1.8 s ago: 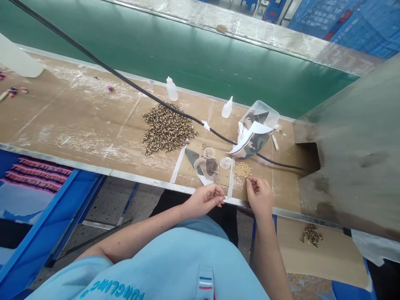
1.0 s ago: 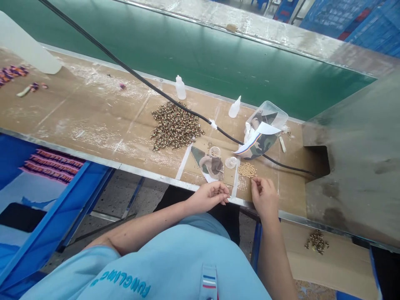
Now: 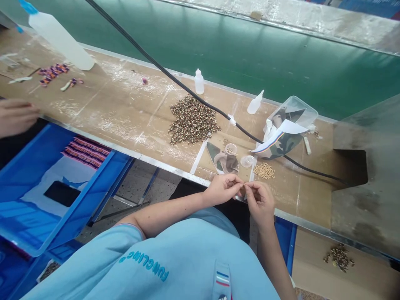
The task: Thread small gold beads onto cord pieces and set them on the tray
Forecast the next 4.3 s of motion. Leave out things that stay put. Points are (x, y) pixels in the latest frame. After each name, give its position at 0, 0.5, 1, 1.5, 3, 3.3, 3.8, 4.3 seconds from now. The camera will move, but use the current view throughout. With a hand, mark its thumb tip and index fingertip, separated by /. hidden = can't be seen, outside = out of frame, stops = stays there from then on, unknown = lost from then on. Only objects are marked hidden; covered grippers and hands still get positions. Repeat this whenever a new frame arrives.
small shiny gold bell-shaped piece: hidden hidden hidden hidden hidden (175, 146) (178, 143) (227, 171)
tiny tan bead: (244, 184) (245, 185) (245, 186) (245, 186) (253, 184) (253, 184) (253, 182) (255, 165)
left hand: (246, 185)/(243, 188) (241, 188)/(245, 190) (241, 187)/(244, 191) (241, 187)/(245, 189) (185, 148)/(186, 138) (173, 149)/(177, 147) (176, 146)/(179, 147) (228, 171)/(227, 171)
right hand: (247, 187)/(245, 186) (249, 189)/(246, 189) (248, 189)/(245, 188) (249, 187)/(246, 188) (251, 186)/(253, 185) (250, 186)/(254, 186) (250, 184)/(252, 183) (257, 165)/(258, 168)

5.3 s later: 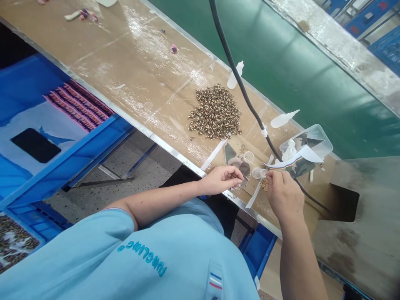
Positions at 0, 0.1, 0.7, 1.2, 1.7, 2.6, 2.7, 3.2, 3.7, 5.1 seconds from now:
small shiny gold bell-shaped piece: (242, 180) (243, 180) (247, 189) (248, 190) (247, 191) (245, 191) (245, 192) (245, 192) (245, 194) (246, 197)
tiny tan bead: (266, 173) (267, 175) (253, 190) (250, 191) (248, 190) hidden hidden hidden hidden hidden
left hand: (246, 184)/(242, 181) (246, 184)/(241, 180) (252, 190)/(243, 184) (250, 191)/(243, 185) (251, 192)/(243, 186) (249, 193)/(243, 187) (249, 193)/(243, 187) (249, 194)/(242, 188) (251, 194)/(242, 189) (240, 199)/(244, 202)
right hand: (268, 175)/(268, 178) (271, 175)/(270, 178) (254, 191)/(251, 191) (254, 193)/(250, 194) (251, 191)/(248, 193) (249, 191)/(246, 194) (250, 192)/(246, 194) (250, 193)/(246, 195) (250, 194)/(246, 195) (250, 201)/(249, 201)

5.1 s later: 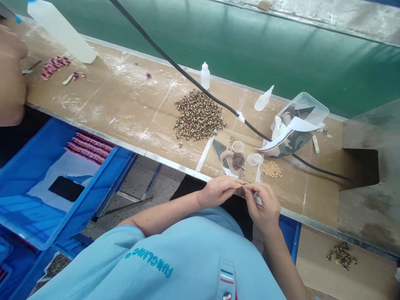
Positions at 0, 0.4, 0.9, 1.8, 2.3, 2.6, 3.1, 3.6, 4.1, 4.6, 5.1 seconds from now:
camouflage cloth with white backing: (290, 137) (290, 137) (290, 137) (290, 137) (285, 136) (289, 136) (307, 132) (304, 133) (304, 132) (309, 135) (306, 133)
small shiny gold bell-shaped piece: (242, 185) (242, 185) (242, 185) (247, 168) (285, 139) (298, 136) (302, 130) (300, 132) (302, 132) (312, 130) (310, 133)
left hand: (236, 189)/(240, 191) (237, 190)/(242, 191) (234, 191)/(242, 190) (241, 174)/(246, 173) (277, 145)/(283, 146) (290, 141)/(296, 142) (301, 131)/(296, 128) (297, 133)/(293, 132) (301, 133)/(295, 129) (311, 132)/(302, 126) (303, 134)/(304, 129)
right hand: (247, 189)/(245, 189) (249, 189)/(246, 190) (248, 189)/(245, 189) (301, 162)/(301, 159) (308, 129)/(303, 121) (314, 128)/(305, 125) (319, 135)/(308, 130) (318, 132)/(304, 133) (317, 132)/(304, 133) (331, 133)/(322, 132) (324, 133)/(310, 132)

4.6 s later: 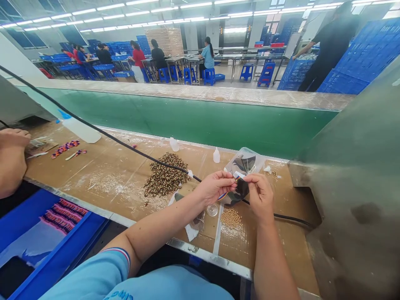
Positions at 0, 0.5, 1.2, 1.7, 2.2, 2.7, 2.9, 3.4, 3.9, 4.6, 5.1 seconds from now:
small shiny gold bell-shaped piece: (237, 180) (238, 182) (237, 184) (235, 182) (235, 182) (235, 186) (231, 193) (212, 215) (205, 258) outside outside
left hand: (237, 182)/(231, 178) (235, 184)/(232, 180) (239, 182)/(231, 180) (231, 185)/(235, 186) (233, 185)/(232, 184) (238, 186)/(230, 184) (232, 190)/(224, 188) (216, 213)/(214, 210) (214, 250)/(207, 244) outside/(205, 281) outside/(193, 282)
right hand: (251, 181)/(244, 181) (247, 181)/(239, 182) (252, 177)/(259, 169) (248, 183)/(238, 180) (246, 183)/(234, 182) (246, 178)/(243, 173) (251, 179)/(244, 174) (235, 209)/(224, 200) (228, 259)/(210, 251) outside/(210, 279) (197, 293)/(196, 280)

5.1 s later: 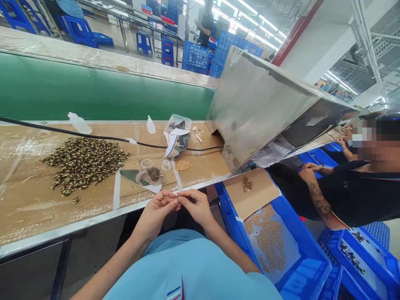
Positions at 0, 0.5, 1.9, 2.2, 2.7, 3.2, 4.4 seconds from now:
small shiny gold bell-shaped piece: (177, 196) (201, 171) hidden hidden (206, 164) stops
tiny tan bead: hidden hidden (189, 165) (190, 165) (166, 177) stops
left hand: (181, 202)/(173, 198) (170, 189)/(166, 189) (164, 187)/(165, 189) (164, 187)/(166, 190) (165, 177)/(168, 178) (166, 178)/(166, 180) (163, 181)/(167, 182)
right hand: (178, 198)/(175, 196) (200, 172)/(200, 171) (189, 165)/(190, 168) (190, 164)/(192, 167) (167, 177)/(168, 179) stops

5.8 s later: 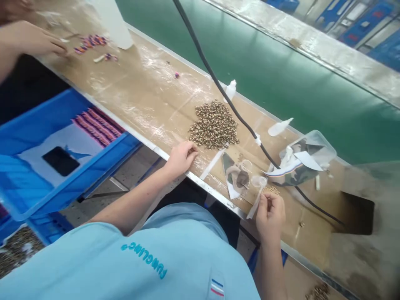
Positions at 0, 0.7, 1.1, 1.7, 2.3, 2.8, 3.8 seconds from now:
small shiny gold bell-shaped piece: (196, 150) (242, 187) (242, 187) (242, 186) (243, 184) (247, 190) (246, 196)
tiny tan bead: (262, 194) (267, 183) (266, 180) (266, 180) (271, 185) (264, 193) (249, 196)
left hand: (197, 154)/(198, 154) (245, 192)/(241, 189) (245, 192)/(240, 189) (245, 192)/(241, 189) (244, 187)/(242, 185) (251, 193)/(244, 189) (249, 196)/(243, 191)
right hand: (263, 197)/(261, 197) (269, 183)/(269, 186) (268, 180)/(270, 184) (267, 181)/(267, 185) (272, 186)/(271, 188) (265, 193)/(264, 198) (252, 198)/(249, 200)

